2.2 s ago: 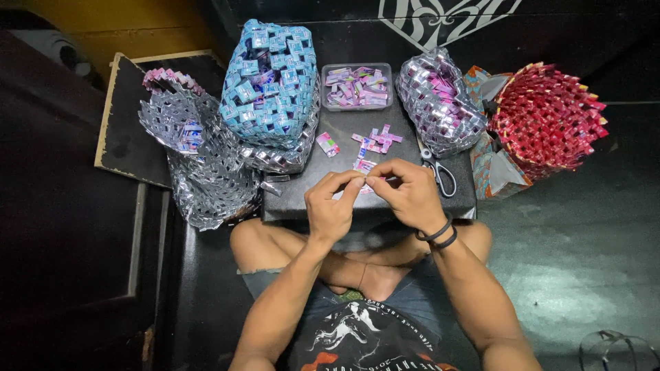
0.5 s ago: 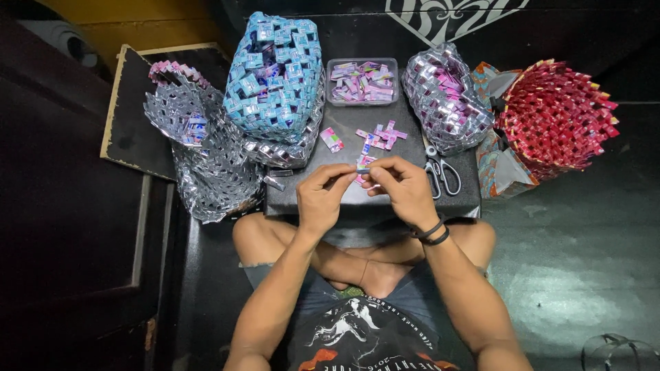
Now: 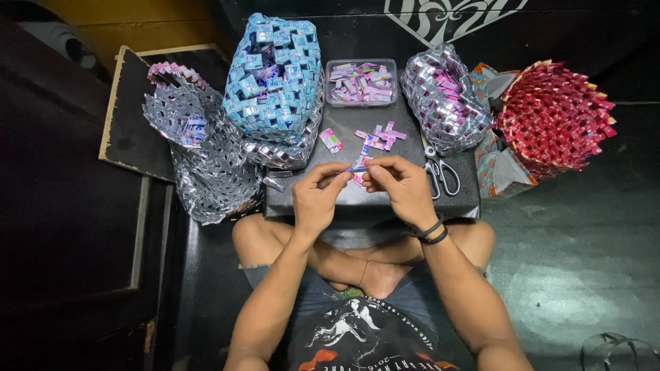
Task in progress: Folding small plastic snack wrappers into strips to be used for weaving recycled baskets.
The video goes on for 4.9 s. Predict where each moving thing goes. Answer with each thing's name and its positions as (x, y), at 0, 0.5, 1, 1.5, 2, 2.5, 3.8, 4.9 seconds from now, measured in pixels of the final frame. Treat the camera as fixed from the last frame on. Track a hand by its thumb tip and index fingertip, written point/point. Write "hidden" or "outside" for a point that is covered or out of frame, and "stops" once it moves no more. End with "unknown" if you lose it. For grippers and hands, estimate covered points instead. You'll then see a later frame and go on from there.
pink, white and green snack wrapper: (365, 163) (365, 163) (365, 163) (365, 163) (365, 163) (365, 163) (369, 176) (382, 194)
left hand: (348, 176)/(346, 166) (347, 173)/(341, 164) (348, 175)/(335, 159) (346, 175)/(342, 159) (344, 175)/(346, 164) (172, 119)/(174, 116) (370, 185)/(360, 163) (373, 193)/(378, 182)
right hand: (373, 168)/(369, 162) (370, 173)/(368, 163) (368, 176)/(370, 165) (374, 178)/(370, 170) (373, 179)/(370, 173) (390, 163)/(389, 158) (379, 178)/(383, 174) (378, 192)/(382, 198)

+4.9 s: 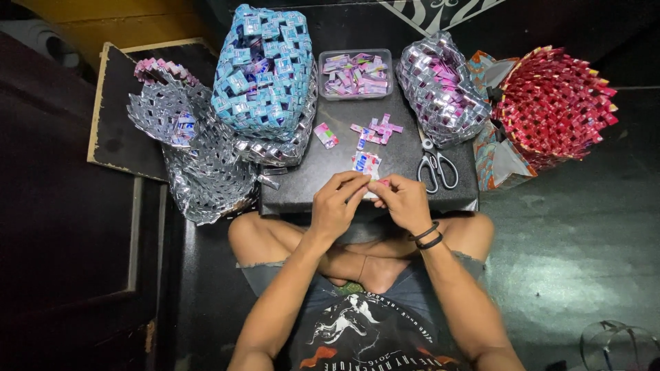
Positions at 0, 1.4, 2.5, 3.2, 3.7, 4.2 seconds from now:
pink, white and green snack wrapper: (374, 189) (375, 202) (372, 179) stops
left hand: (366, 187)/(371, 175) (368, 206)/(368, 210) (376, 196)/(369, 193) (371, 191)/(364, 185) (372, 192)/(367, 185) (374, 188)/(370, 189)

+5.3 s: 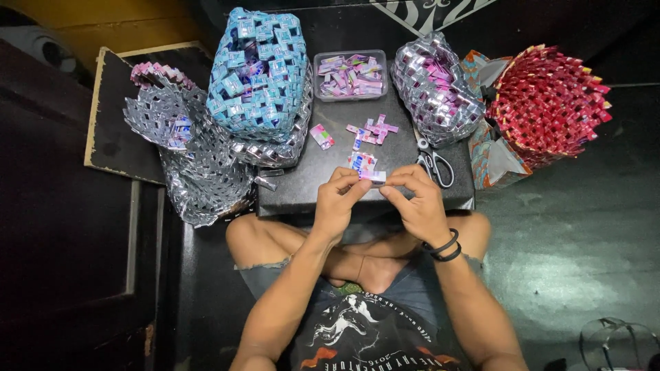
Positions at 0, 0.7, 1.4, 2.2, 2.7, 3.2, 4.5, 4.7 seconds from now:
pink, white and green snack wrapper: (373, 177) (377, 178) (371, 187) (384, 178) (387, 177) (380, 177) (379, 202) (380, 190)
left hand: (370, 181)/(370, 187) (376, 188)/(372, 186) (372, 192)/(367, 191) (379, 191)/(369, 181) (381, 195)/(373, 189) (377, 188)/(374, 186) (375, 197)/(373, 199) (367, 187)/(369, 190)
right hand: (383, 189)/(383, 185) (381, 185)/(385, 182) (378, 191)/(383, 167) (389, 196)/(391, 191) (396, 186)/(396, 185) (391, 191)/(391, 187) (386, 191)/(382, 180) (394, 174)/(396, 168)

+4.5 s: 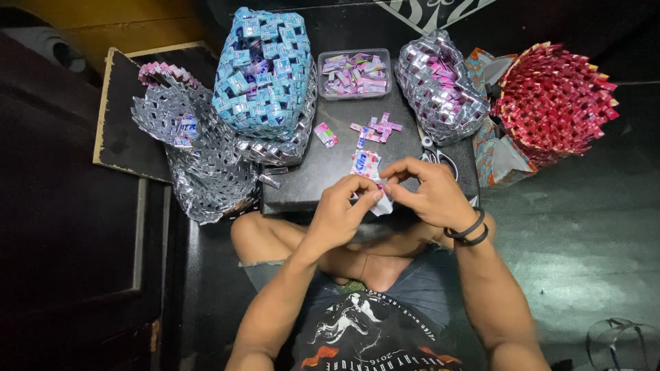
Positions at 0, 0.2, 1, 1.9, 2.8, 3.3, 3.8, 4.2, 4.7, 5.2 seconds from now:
pink, white and green snack wrapper: (382, 200) (382, 188) (378, 182) (367, 182) (372, 179) (372, 177) (372, 176) (373, 176) (369, 170) (373, 169)
left hand: (377, 195)/(376, 197) (370, 185)/(371, 188) (372, 187)/(371, 182) (369, 187)/(368, 189) (370, 178)/(372, 184) (370, 180)/(371, 185) (368, 177)/(368, 187) (370, 178)/(369, 186) (369, 168)/(366, 180) (373, 183)/(371, 176)
right hand: (388, 190)/(384, 178) (396, 172)/(399, 166) (388, 180)/(396, 175) (377, 194)/(381, 183) (381, 180)/(380, 180) (381, 177)/(379, 177) (381, 176)/(380, 177) (378, 177)/(380, 177) (384, 172)/(388, 158) (387, 177)/(399, 166)

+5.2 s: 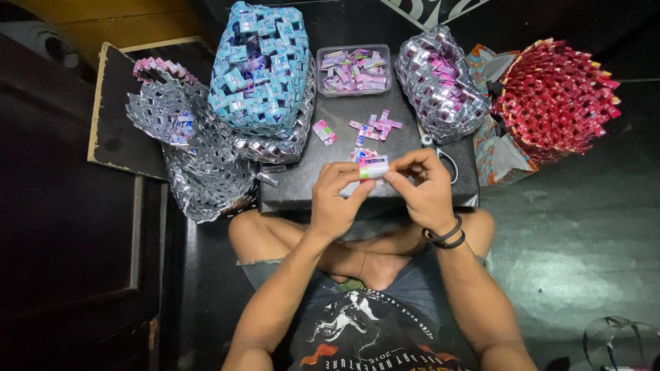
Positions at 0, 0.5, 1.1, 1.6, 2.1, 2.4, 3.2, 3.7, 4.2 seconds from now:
pink, white and green snack wrapper: (373, 167) (376, 165) (382, 172) (389, 170) (389, 172) (392, 175) (398, 178) (403, 177) (418, 214)
left hand: (372, 181)/(371, 175) (372, 174)/(369, 174) (379, 183)/(379, 184) (386, 177)/(388, 179) (388, 182)/(389, 180) (390, 185)/(389, 185) (396, 190)/(392, 183) (398, 189)/(406, 189) (414, 219)/(409, 183)
right hand: (387, 175)/(399, 164) (381, 179)/(388, 165) (389, 181)/(391, 178) (396, 177)/(398, 178) (397, 179)/(399, 177) (398, 183)/(399, 181) (399, 186)/(406, 175) (411, 184)/(408, 173) (424, 209)/(413, 197)

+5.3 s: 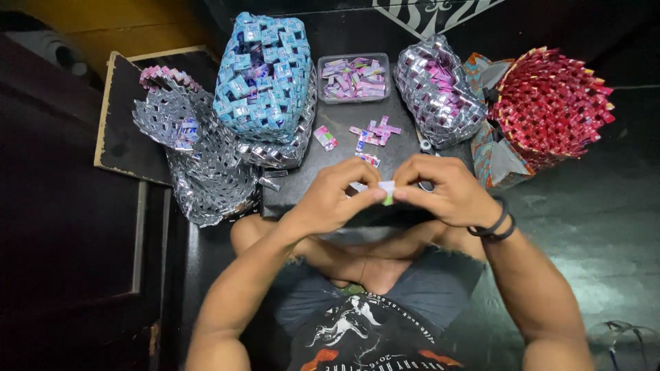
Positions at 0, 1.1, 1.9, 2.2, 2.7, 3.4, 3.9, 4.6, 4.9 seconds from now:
pink, white and green snack wrapper: (387, 193) (381, 175) (378, 178) (377, 177) (379, 182) (379, 183) (376, 188) (385, 206) (387, 208)
left hand: (383, 194)/(373, 194) (373, 175)/(370, 165) (369, 177)/(367, 171) (364, 173)/(364, 164) (375, 183)/(369, 176) (379, 187)/(367, 181) (369, 184)/(366, 183) (376, 204)/(381, 188) (374, 200)/(382, 193)
right hand: (396, 193)/(399, 193) (384, 176)/(383, 167) (385, 175)/(382, 175) (390, 176)/(392, 161) (387, 179)/(388, 174) (387, 174)/(386, 172) (385, 185)/(383, 180) (397, 203)/(400, 209) (401, 207)/(403, 208)

